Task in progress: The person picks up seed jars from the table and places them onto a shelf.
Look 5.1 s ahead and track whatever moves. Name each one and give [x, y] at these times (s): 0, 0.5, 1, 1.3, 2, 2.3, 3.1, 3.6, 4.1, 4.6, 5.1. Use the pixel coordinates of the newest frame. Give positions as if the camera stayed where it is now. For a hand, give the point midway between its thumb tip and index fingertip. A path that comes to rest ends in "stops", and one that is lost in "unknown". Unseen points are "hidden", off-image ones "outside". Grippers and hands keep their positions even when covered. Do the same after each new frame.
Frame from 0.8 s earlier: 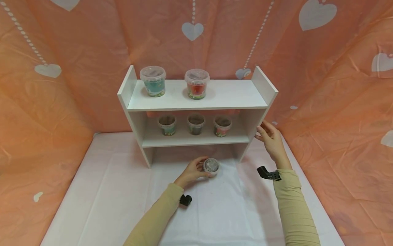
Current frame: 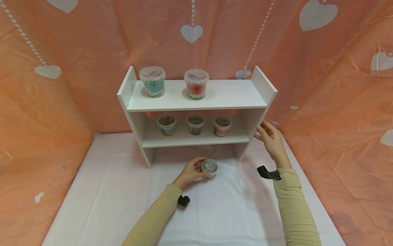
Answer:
clear lidded seed jar with red label: [209, 168] [208, 168] [211, 161] [214, 156] [220, 144] [222, 134] [226, 113] [225, 102] [228, 96] [230, 92] [232, 89]
left hand: [206, 167] [204, 166] [208, 159] [211, 155] [217, 141] [218, 131] [223, 109] [222, 96] [225, 91] [227, 86] [228, 82]

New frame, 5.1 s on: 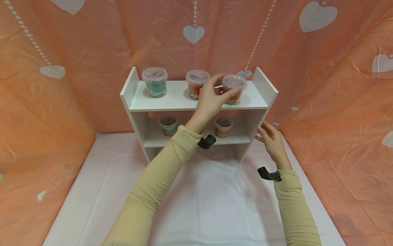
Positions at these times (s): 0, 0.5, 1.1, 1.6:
left hand: [229, 82] [229, 81] [223, 98] [205, 114]

